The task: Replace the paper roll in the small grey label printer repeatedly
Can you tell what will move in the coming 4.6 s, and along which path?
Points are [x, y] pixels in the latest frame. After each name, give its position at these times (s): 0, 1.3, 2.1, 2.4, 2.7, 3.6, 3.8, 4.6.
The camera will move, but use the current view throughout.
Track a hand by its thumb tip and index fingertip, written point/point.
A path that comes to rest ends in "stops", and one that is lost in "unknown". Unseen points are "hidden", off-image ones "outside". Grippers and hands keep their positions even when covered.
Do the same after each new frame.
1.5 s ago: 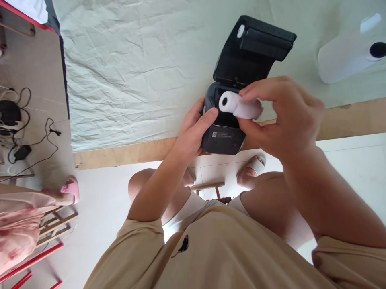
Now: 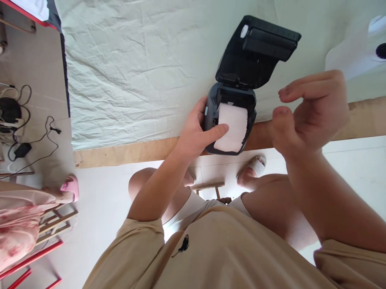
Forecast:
white paper roll with small core: [232, 122] [232, 138] [233, 140] [234, 140] [232, 140] [230, 134] [232, 114] [326, 59]
left hand: [230, 130]/[221, 99] [221, 112]/[228, 97] [224, 113]/[234, 107] [224, 107]/[230, 109] [223, 106]/[227, 103] [202, 93]/[219, 108] [199, 96]/[218, 108] [188, 90]/[221, 106]
right hand: [273, 107]/[278, 103] [241, 124]/[243, 86] [245, 127]/[244, 89] [244, 127]/[244, 90] [238, 129]/[239, 91] [236, 131]/[256, 89] [275, 86]/[278, 74] [330, 33]/[310, 41]

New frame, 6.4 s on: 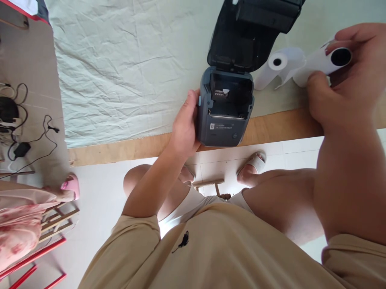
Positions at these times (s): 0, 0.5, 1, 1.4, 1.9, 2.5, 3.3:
white paper roll with large black core: [323, 65] [325, 66] [280, 84] [237, 101] [228, 113] [229, 132] [228, 132]
left hand: [177, 83]/[219, 90] [176, 83]/[220, 90] [214, 92]/[221, 95] [214, 92]/[220, 98] [226, 108]/[219, 96] [219, 96]/[220, 92] [187, 85]/[217, 95]
right hand: [297, 82]/[320, 45] [298, 82]/[323, 36] unknown

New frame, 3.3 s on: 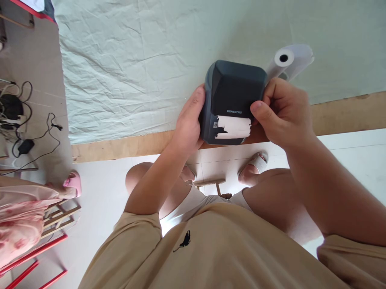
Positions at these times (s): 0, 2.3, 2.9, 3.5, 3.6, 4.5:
white paper roll with small core: [278, 65] [278, 65] [278, 65] [281, 61] [279, 66] [272, 76]
white paper roll with large black core: [233, 128] hidden [338, 41] stops
left hand: [192, 80]/[222, 91] [206, 77]/[226, 95] [208, 71]/[225, 97] [205, 71]/[226, 93] [202, 73]/[225, 94] [204, 80]/[225, 96]

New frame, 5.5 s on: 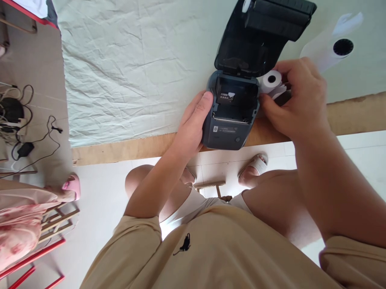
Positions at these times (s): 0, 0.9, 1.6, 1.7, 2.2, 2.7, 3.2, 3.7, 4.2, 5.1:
white paper roll with small core: [268, 83] [275, 84] [287, 74] [278, 78] [240, 95] [233, 113] [234, 119] [233, 135] stops
left hand: [203, 80]/[223, 102] [203, 83]/[223, 103] [217, 81]/[223, 98] [218, 87]/[224, 98] [218, 89]/[225, 96] [224, 95]/[224, 100] [235, 115]/[222, 95] [233, 126]/[223, 93] [230, 94]/[226, 93] [235, 94]/[226, 94]
right hand: [259, 99]/[260, 78] [266, 99]/[278, 62] [262, 108]/[300, 69] [249, 112]/[283, 77] [243, 101]/[240, 102] [233, 132]/[235, 140] [268, 103]/[297, 44] [254, 109]/[255, 69] [244, 111]/[245, 75] [241, 114]/[244, 75]

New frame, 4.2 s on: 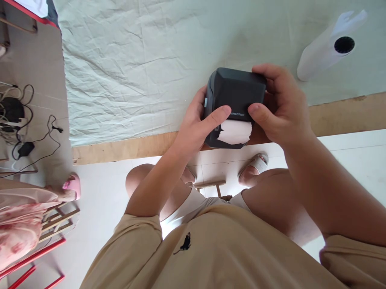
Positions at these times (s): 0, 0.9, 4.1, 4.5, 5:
white paper roll with small core: [235, 132] [235, 131] [280, 83] stops
white paper roll with large black core: [326, 55] [326, 55] [331, 53] [332, 58] [333, 61]
left hand: [231, 92]/[226, 91] [236, 92]/[227, 92] [216, 88]/[225, 94] [218, 90]/[225, 94] [221, 89]/[225, 95]
right hand: [245, 109]/[246, 74] [242, 112]/[245, 73] [307, 82]/[331, 44] [305, 82]/[324, 41] [303, 81]/[328, 35]

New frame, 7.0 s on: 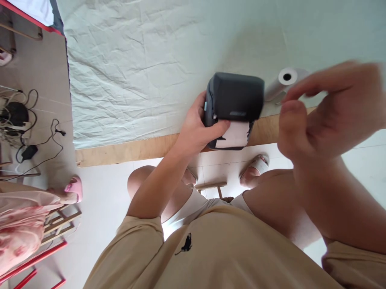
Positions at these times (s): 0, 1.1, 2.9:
white paper roll with large black core: [234, 134] [234, 132] [353, 52]
left hand: [236, 119]/[223, 97] [207, 80]/[230, 88] [204, 76]/[226, 98]
right hand: [278, 94]/[276, 96] [245, 113]/[266, 126] [360, 37]/[352, 31]

